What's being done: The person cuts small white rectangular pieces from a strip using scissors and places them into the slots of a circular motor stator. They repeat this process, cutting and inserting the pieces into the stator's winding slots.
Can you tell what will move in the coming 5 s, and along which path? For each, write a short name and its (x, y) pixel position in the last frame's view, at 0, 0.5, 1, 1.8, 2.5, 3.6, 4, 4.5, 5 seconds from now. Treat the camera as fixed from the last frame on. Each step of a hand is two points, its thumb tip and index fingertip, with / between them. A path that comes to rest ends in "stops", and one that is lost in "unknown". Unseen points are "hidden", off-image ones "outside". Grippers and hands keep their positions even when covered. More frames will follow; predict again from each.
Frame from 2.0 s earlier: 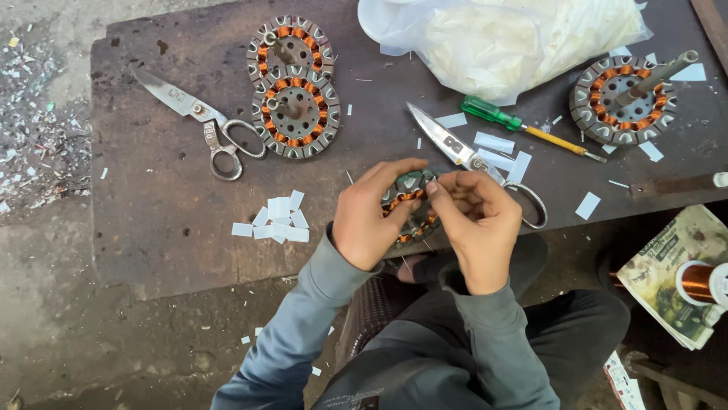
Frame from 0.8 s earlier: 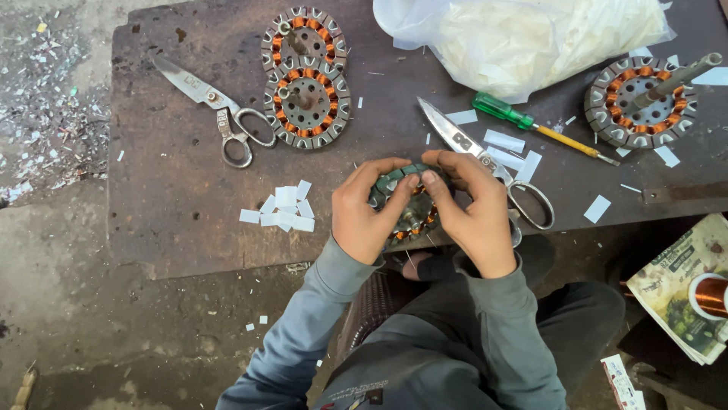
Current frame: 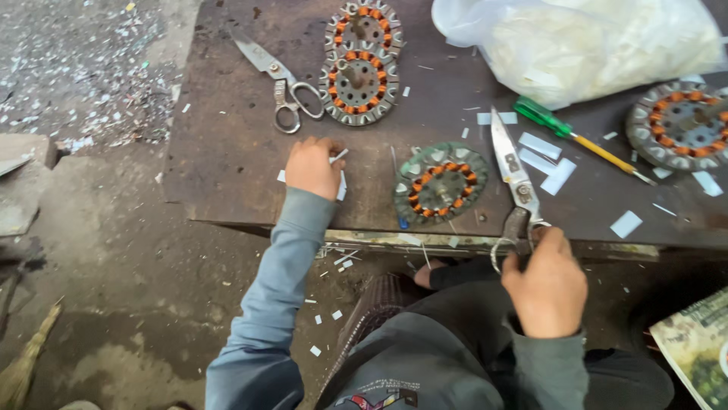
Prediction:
large shiny steel scissors: (521, 189) (545, 274) (480, 280) (538, 220) (590, 264) (439, 281) (441, 287) (447, 295) (432, 291)
small white insulation piece: (339, 156) (452, 199) (472, 244) (466, 245) (485, 253) (438, 216) (434, 218) (423, 211) (418, 204)
left hand: (341, 163)/(338, 150) (440, 201)/(444, 181) (465, 250)/(471, 226) (454, 247)/(464, 223) (466, 258)/(470, 241) (433, 217)/(437, 186) (429, 222)/(430, 193) (410, 217)/(407, 185) (415, 208)/(414, 178)
right hand: (508, 253)/(537, 238) (494, 314)/(493, 309) (451, 372)/(464, 310) (463, 278)/(482, 246) (493, 289)/(520, 282) (442, 381)/(419, 319) (430, 378)/(430, 356) (439, 330)/(423, 302) (442, 404)/(416, 303)

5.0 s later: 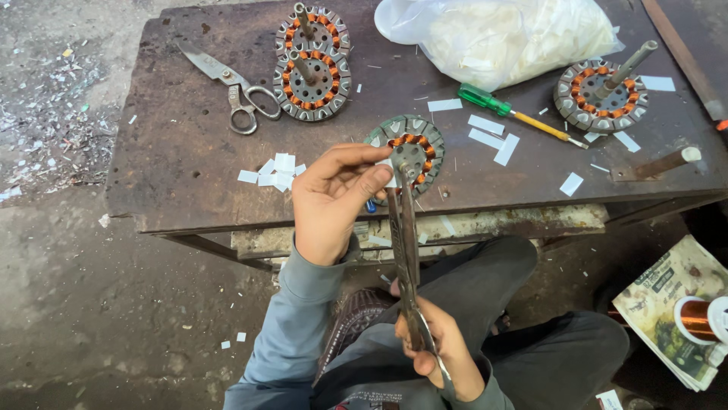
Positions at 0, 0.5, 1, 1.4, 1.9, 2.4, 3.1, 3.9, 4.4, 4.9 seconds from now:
green-rimmed motor stator: (406, 157) (406, 157) (406, 157) (406, 157) (406, 157) (406, 157) (405, 153) (392, 152) (392, 156) (391, 160)
large shiny steel scissors: (407, 271) (409, 269) (485, 159) (466, 145) (466, 145) (466, 145) (466, 145) (466, 145) (466, 145) (467, 158)
small white insulation piece: (387, 172) (392, 172) (386, 179) (421, 178) (443, 198) (421, 214) (421, 138) (398, 130) hidden hidden
left hand: (384, 176)/(381, 150) (387, 174)/(379, 149) (381, 182)/(378, 167) (411, 187)/(414, 172) (433, 207)/(435, 203) (414, 208)/(410, 201) (413, 150)/(402, 113) (391, 135)/(382, 124) (389, 137)/(385, 127) (304, 184)/(303, 161)
right hand: (431, 365)/(393, 289) (405, 347)/(408, 343) (467, 193)/(514, 202) (440, 192)/(440, 176) (455, 198)/(454, 185) (420, 225)/(428, 208) (423, 130)/(430, 130) (404, 128)/(407, 114) (403, 135)/(407, 117) (475, 212)/(485, 185)

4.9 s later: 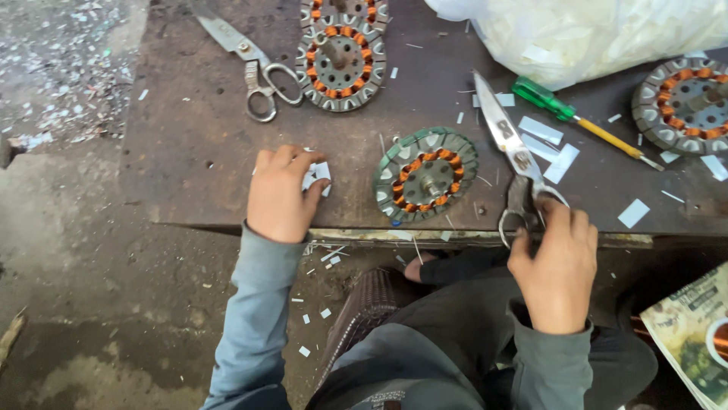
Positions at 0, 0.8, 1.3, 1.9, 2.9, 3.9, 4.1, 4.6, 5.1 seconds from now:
large shiny steel scissors: (521, 159) (519, 248) (485, 277) (459, 282) (475, 287) (586, 261) (591, 269) (494, 322) (445, 308)
small white insulation piece: hidden (309, 199) (306, 197) (447, 244) (465, 261) (476, 279) (481, 291) (465, 231) (452, 218)
left hand: (324, 183)/(323, 157) (316, 198)/(305, 190) (309, 191)/(306, 176) (445, 255)/(447, 226) (458, 272)/(464, 245) (461, 281)/(467, 263) (466, 292)/(465, 277) (450, 235)/(456, 201) (443, 225)/(438, 190)
right hand: (523, 232)/(541, 202) (506, 283)/(494, 296) (473, 357)/(449, 309) (427, 371)/(447, 313) (453, 333)/(470, 324) (488, 299)/(519, 272) (491, 310)/(517, 290) outside/(440, 341) (455, 403)/(423, 317)

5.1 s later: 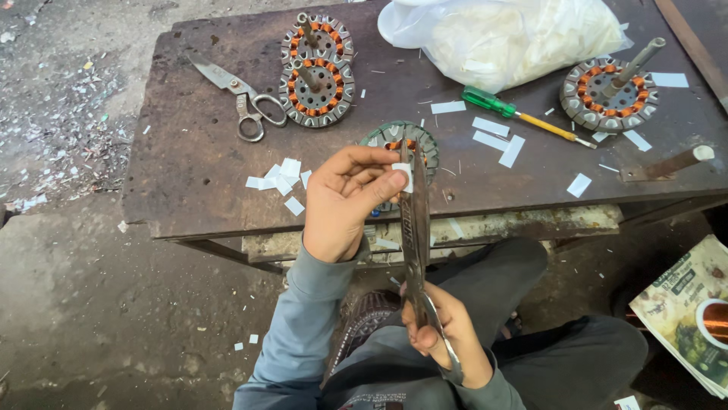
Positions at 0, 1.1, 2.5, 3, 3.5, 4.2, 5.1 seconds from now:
large shiny steel scissors: (414, 271) (408, 282) (466, 139) (461, 122) stops
small white insulation piece: (403, 177) (390, 172) (395, 176) (417, 189) (405, 202) (421, 135) (399, 134)
left hand: (396, 182)/(390, 158) (386, 178)/(378, 159) (386, 187)/(387, 172) (408, 198)/(410, 192) (398, 206)/(392, 205) (387, 135)/(375, 102) (395, 159)/(375, 138)
right hand: (428, 342)/(400, 292) (421, 350)/(393, 321) (462, 189)/(472, 177) (427, 188)/(423, 175) (412, 206)/(411, 191) (419, 146)/(427, 138) (407, 136)/(409, 112)

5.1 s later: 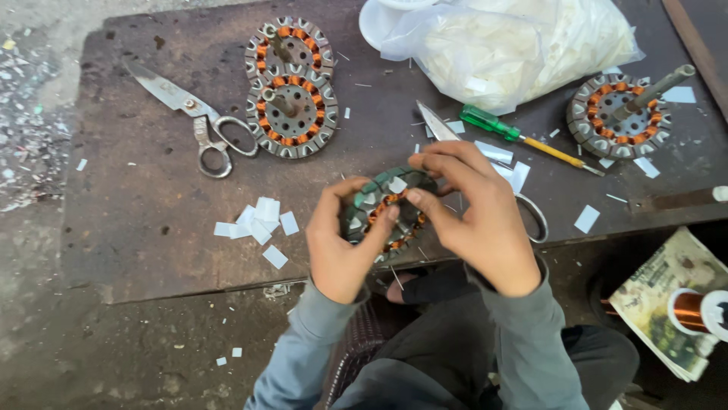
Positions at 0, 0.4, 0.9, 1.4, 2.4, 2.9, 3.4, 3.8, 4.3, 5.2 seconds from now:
green-rimmed motor stator: (389, 210) (386, 214) (387, 215) (389, 217) (394, 239) stops
large shiny steel scissors: (471, 163) (471, 163) (471, 163) (471, 163) (494, 206) (492, 277) (483, 292) (443, 321) (453, 318) (449, 324)
small white insulation piece: (289, 223) (289, 223) (289, 223) (289, 223) (289, 223) (312, 234) (311, 235) (428, 290) (440, 295) (454, 310)
left hand: (391, 211)/(365, 182) (384, 196)/(370, 177) (384, 195)/(373, 173) (384, 194)/(375, 177) (324, 298)/(309, 255) (331, 295)/(310, 249) (310, 250)/(311, 230) (429, 314)/(431, 285) (445, 319)/(448, 296) (442, 332)/(442, 312)
right hand: (408, 194)/(411, 160) (400, 187)/(401, 163) (401, 179)/(401, 163) (399, 187)/(404, 166) (495, 273)/(515, 250) (473, 306)/(479, 320) (482, 320)/(452, 317) (422, 396)/(430, 345) (428, 365)/(449, 368) (436, 388)/(446, 372)

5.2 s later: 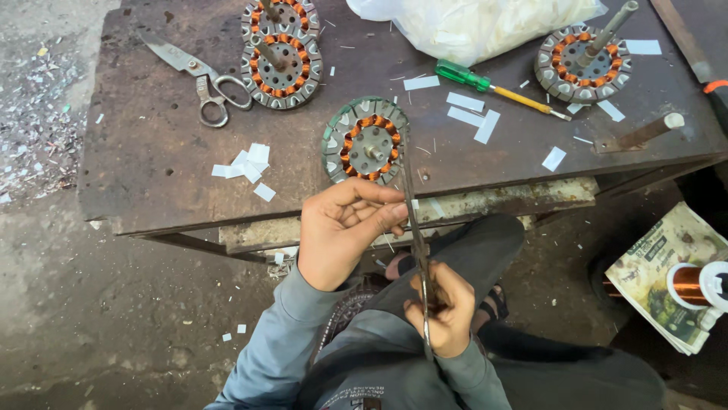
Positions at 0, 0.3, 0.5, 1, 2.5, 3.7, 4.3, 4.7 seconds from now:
large shiny steel scissors: (420, 245) (421, 244) (422, 242) (507, 188) (397, 259) (401, 273) (410, 260) (420, 250)
small white insulation piece: (412, 205) (413, 216) (399, 211) (425, 214) (381, 170) (373, 170) (391, 181) (344, 151)
left hand: (397, 213)/(397, 197) (399, 222)/(400, 208) (399, 219)/(400, 205) (412, 217)/(419, 205) (371, 172)/(363, 151) (368, 175)/(370, 150) (377, 189)/(377, 148) (332, 158)/(328, 134)
right hand: (410, 304)/(418, 287) (399, 291)/(415, 278) (407, 298)/(419, 284) (435, 228)/(451, 208) (415, 331)/(383, 280) (423, 338)/(381, 282) (421, 338)/(401, 305) (406, 303)/(414, 301)

